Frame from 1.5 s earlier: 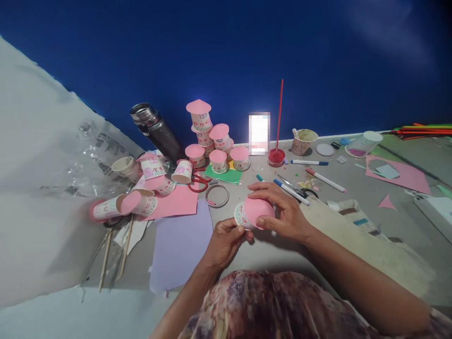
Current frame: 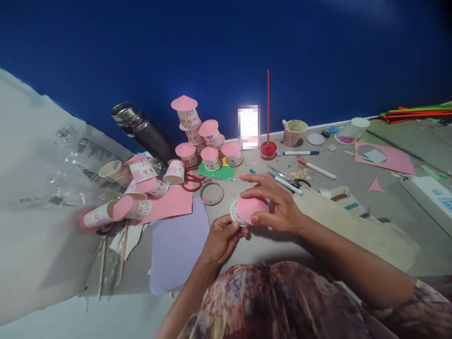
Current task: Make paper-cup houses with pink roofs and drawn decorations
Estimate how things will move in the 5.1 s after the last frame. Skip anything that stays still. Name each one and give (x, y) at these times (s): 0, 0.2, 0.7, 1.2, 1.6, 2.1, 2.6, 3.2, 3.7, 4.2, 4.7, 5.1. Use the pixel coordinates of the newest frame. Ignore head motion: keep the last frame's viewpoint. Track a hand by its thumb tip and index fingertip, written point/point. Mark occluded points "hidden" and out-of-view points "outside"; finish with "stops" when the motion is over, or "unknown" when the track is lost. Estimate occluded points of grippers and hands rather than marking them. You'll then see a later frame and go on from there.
left hand: (241, 224)/(243, 221) (242, 224)/(243, 223) (241, 222)/(243, 219) (239, 222)/(242, 216) (241, 223)/(244, 219) (242, 225)/(245, 224) (241, 224)/(244, 222) (245, 226)/(247, 227) (246, 227)/(249, 229) (244, 227)/(247, 229) (240, 228)/(243, 221) (238, 225)/(243, 219)
right hand: (246, 220)/(239, 199) (244, 221)/(238, 201) (247, 214)/(242, 192) (247, 210)/(240, 189) (246, 216)/(239, 193) (246, 225)/(240, 196) (248, 213)/(241, 193) (245, 216)/(241, 204) (247, 226)/(243, 214) (251, 229)/(243, 209) (250, 211)/(242, 194) (250, 216)/(240, 194)

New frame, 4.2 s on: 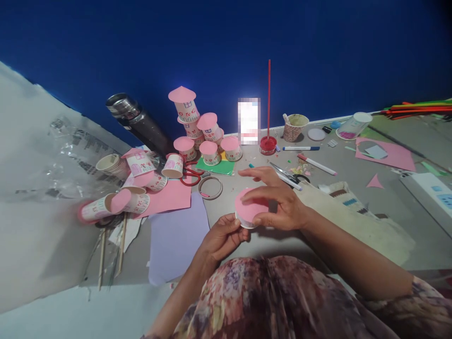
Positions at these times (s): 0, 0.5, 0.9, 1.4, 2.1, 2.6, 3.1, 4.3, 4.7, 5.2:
decorated paper-cup house with pink roof: (251, 207) (242, 204) (240, 201) (241, 203) (240, 203) (241, 201) (242, 200) (241, 203) (242, 204) (239, 197)
left hand: (242, 221)/(245, 223) (238, 222)/(241, 215) (236, 219)/(241, 213) (235, 219)/(241, 213) (235, 219)/(241, 217) (237, 217)/(242, 214) (237, 215)/(242, 214) (235, 217)/(238, 217) (236, 218)/(238, 219) (235, 213)/(237, 213)
right hand: (249, 223)/(241, 202) (248, 205)/(240, 188) (248, 210)/(238, 188) (247, 210)/(239, 185) (243, 211)/(236, 187) (246, 210)/(239, 178) (250, 207)/(238, 179) (246, 199)/(241, 180) (248, 190)/(243, 177) (245, 195)/(243, 175)

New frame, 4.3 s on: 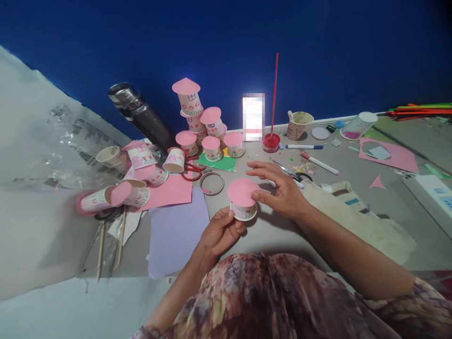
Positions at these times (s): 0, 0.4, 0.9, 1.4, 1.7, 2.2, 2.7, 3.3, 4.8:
decorated paper-cup house with pink roof: (244, 199) (244, 200) (242, 193) (241, 193) (245, 196) (240, 193) (247, 193) (245, 190) (235, 185)
right hand: (249, 194)/(244, 175) (251, 186)/(246, 173) (248, 191)/(247, 170) (250, 189)/(246, 172) (252, 184)/(248, 171) (266, 164)/(261, 162) (248, 199)/(244, 176) (258, 184)/(254, 169) (256, 184)/(251, 189)

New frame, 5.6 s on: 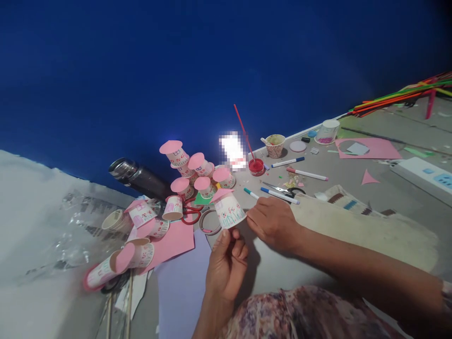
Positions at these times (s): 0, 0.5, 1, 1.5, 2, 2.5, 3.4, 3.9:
decorated paper-cup house with pink roof: (228, 208) (228, 212) (241, 218) (249, 187) (268, 169) (226, 205) (218, 222) (114, 260)
left hand: (231, 230)/(232, 234) (224, 231)/(220, 240) (237, 233)/(236, 245) (235, 229)/(238, 229) (237, 238)/(239, 241) (225, 240)/(204, 219) (221, 239)/(208, 218) (115, 265)/(104, 265)
right hand: (247, 214)/(254, 223) (244, 212)/(242, 198) (245, 226)/(236, 204) (247, 195)/(245, 175) (264, 175)/(263, 156) (222, 220)/(215, 194) (215, 240)/(204, 214) (259, 211)/(256, 205)

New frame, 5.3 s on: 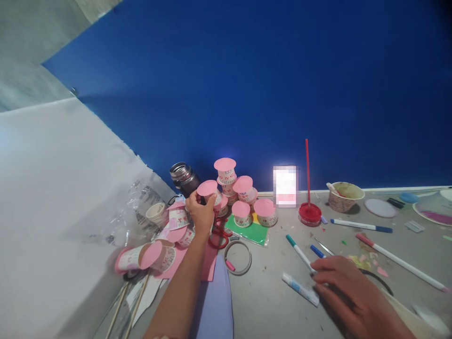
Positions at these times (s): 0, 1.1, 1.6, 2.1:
left hand: (214, 195)/(202, 191) outside unknown
right hand: (321, 285)/(315, 285) (316, 260)/(338, 281) (355, 255)/(349, 272) (298, 292)/(304, 286)

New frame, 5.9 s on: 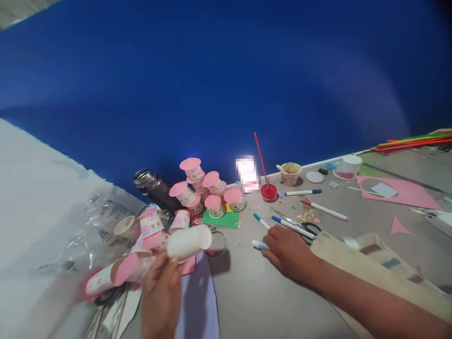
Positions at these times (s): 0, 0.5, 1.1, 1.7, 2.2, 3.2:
plain white paper cup: (189, 242) (237, 251) (246, 248) (258, 249) (258, 259) (251, 238)
small white and blue glue tube: (262, 246) (309, 193) (298, 204) (310, 202) (310, 202) hidden
left hand: (200, 257)/(204, 242) (229, 253)/(228, 252) (240, 251)/(242, 240) (258, 251)/(262, 237) (259, 254)/(262, 257) (250, 253)/(240, 224)
right hand: (264, 249)/(269, 249) (308, 196)/(313, 201) (300, 205)/(302, 205) (274, 297)/(248, 225) (266, 289)/(248, 237) (298, 205)/(296, 208)

